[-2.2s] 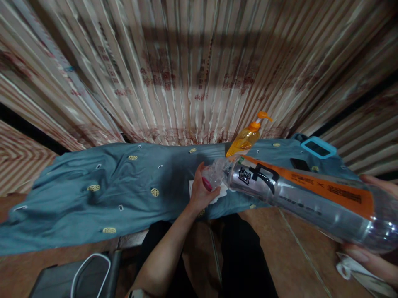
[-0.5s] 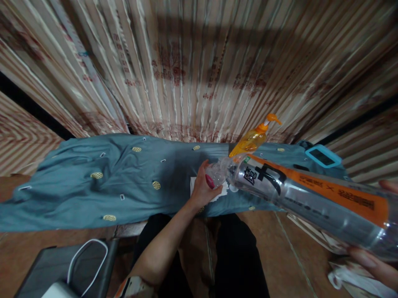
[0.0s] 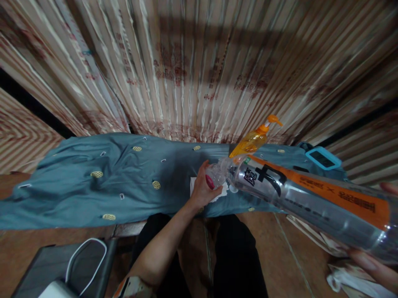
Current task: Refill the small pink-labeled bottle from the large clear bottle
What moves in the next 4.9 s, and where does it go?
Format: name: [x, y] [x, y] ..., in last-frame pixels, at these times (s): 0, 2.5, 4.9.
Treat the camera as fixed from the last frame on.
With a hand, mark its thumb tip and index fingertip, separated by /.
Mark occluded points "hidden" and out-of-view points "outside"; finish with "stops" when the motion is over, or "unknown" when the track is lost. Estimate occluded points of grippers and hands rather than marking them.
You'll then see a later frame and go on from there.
large clear bottle with orange label: hidden [301, 199] [173, 174]
left hand: [221, 187]/[208, 160] [221, 188]/[208, 160] [185, 189]/[162, 171]

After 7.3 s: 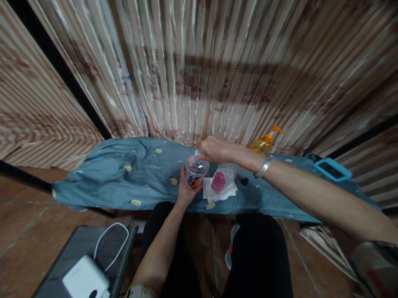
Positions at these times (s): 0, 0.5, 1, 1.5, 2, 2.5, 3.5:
black bottle cap: [244, 181] [244, 181] [247, 175] [249, 168] [233, 162] stops
left hand: [201, 185]/[184, 166] [202, 187]/[180, 164] [208, 206]/[200, 187] [233, 187]/[212, 162] [229, 188]/[213, 164] stops

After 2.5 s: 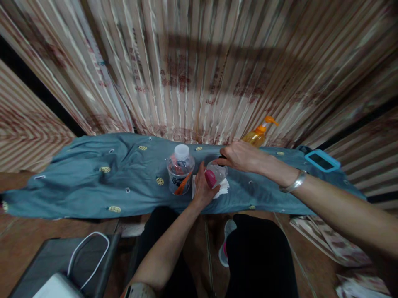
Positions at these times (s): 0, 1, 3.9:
white paper tissue: [213, 187] [213, 187] [232, 180]
right hand: [216, 165]/[220, 157] [219, 167]/[221, 160] [230, 183]/[230, 176]

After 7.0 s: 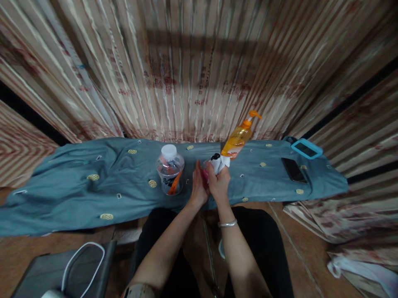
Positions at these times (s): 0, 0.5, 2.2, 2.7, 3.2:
small pink-labeled bottle: [210, 170] [210, 170] [214, 172] [216, 174] [218, 176]
white paper tissue: [220, 162] [220, 158] [219, 173] [220, 176] [226, 168]
left hand: [218, 181]/[199, 160] [216, 185]/[198, 162] [212, 198]/[216, 178] [215, 193]/[211, 171] [221, 198]/[209, 174]
right hand: [207, 164]/[212, 163] [208, 159]/[213, 157] [219, 172]/[221, 166] [219, 174]/[222, 167] [216, 164]/[218, 161]

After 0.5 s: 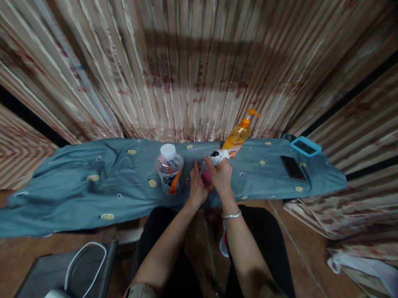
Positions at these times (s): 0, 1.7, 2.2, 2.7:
small pink-labeled bottle: [210, 169] [213, 171] [216, 173] [217, 175]
black bottle cap: [215, 154] [217, 157] [220, 158] [222, 158]
white paper tissue: [220, 157] [218, 172] [219, 175] [225, 167]
left hand: [216, 184]/[197, 161] [212, 197]/[215, 177] [215, 192]/[210, 170] [220, 197]/[209, 173]
right hand: [207, 158]/[212, 156] [218, 171]/[220, 165] [219, 172]/[221, 166] [215, 163]/[217, 160]

